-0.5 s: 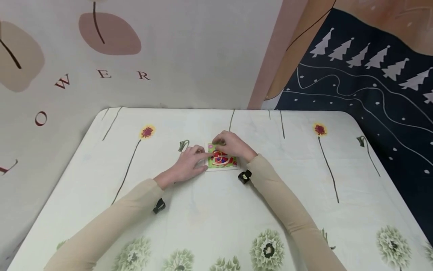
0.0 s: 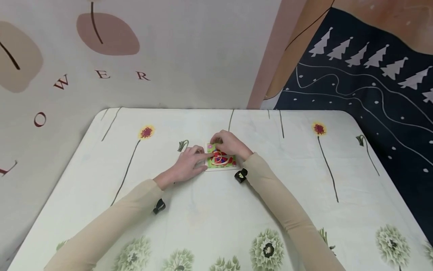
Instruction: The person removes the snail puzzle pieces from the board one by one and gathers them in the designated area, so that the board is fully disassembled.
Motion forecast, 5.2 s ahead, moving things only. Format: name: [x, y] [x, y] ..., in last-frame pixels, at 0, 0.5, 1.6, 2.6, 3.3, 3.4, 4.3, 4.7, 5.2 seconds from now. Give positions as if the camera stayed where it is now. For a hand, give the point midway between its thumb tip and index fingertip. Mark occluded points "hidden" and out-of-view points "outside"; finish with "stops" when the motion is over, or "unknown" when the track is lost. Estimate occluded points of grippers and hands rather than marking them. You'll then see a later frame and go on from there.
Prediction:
green puzzle piece with pink flower: [212, 148] [212, 147] [212, 146] [213, 146] [222, 142] [224, 141] [247, 140] [254, 140] [256, 140]
right hand: [207, 146] [209, 147] [209, 146] [208, 143] [218, 138] [220, 138] [243, 136] [250, 135] [253, 136]

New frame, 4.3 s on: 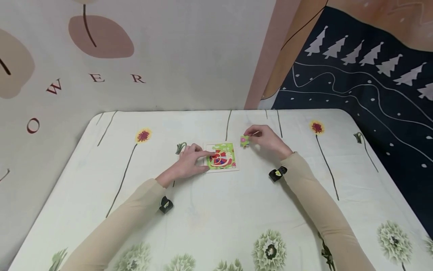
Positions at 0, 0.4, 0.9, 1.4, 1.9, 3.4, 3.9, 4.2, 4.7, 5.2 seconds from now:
green puzzle piece with pink flower: [245, 141] [252, 140] stops
right hand: [241, 136] [248, 136] [251, 136] [251, 137] [249, 135] [213, 145] [215, 146] [216, 146] [215, 144] [217, 142]

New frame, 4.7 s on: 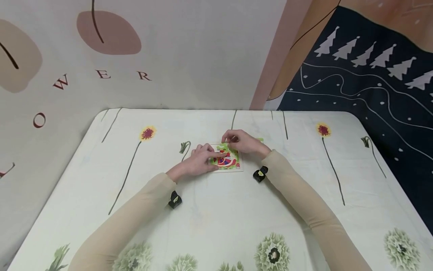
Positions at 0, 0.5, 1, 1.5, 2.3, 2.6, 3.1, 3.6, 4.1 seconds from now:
green white-spotted edge puzzle piece: [225, 147] [226, 146] [234, 144] [244, 143] [261, 141] [266, 141] stops
right hand: [220, 144] [221, 142] [231, 140] [241, 138] [257, 137] [262, 137] stops

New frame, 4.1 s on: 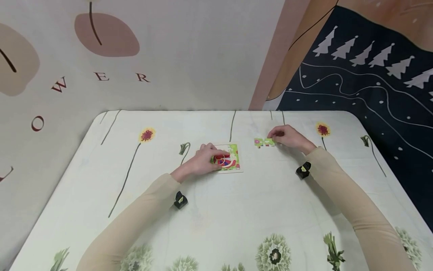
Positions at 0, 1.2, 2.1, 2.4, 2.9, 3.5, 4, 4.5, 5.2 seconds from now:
right hand: [265, 138] [244, 139] [229, 145] [228, 145] [229, 145] [228, 144] [226, 148] [227, 148] [231, 142]

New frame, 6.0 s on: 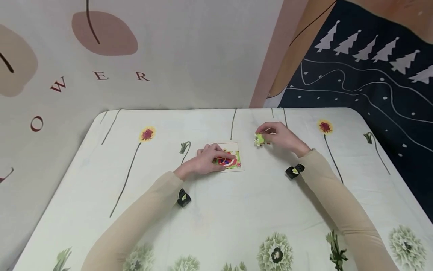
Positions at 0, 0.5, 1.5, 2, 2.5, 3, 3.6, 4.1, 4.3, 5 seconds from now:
lime green corner puzzle piece: [260, 139] [273, 137] [283, 140] stops
right hand: [254, 134] [268, 132] [277, 136] [276, 137] [276, 138] [276, 136] [271, 135] [252, 144] [245, 148] [233, 152]

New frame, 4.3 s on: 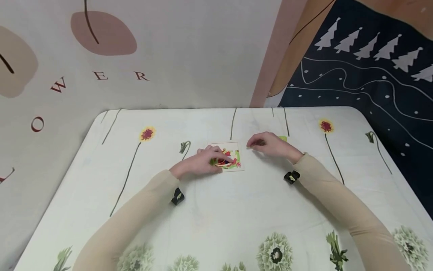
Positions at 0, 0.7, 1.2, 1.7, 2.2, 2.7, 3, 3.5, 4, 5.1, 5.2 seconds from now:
green and red puzzle piece: [235, 154] [235, 154] [235, 154] [235, 153] [239, 153] [254, 150] [262, 148] [275, 147] [284, 148] stops
right hand: [244, 147] [232, 151] [232, 150] [231, 150] [236, 149] [252, 145] [260, 143] [274, 142] [282, 144] stops

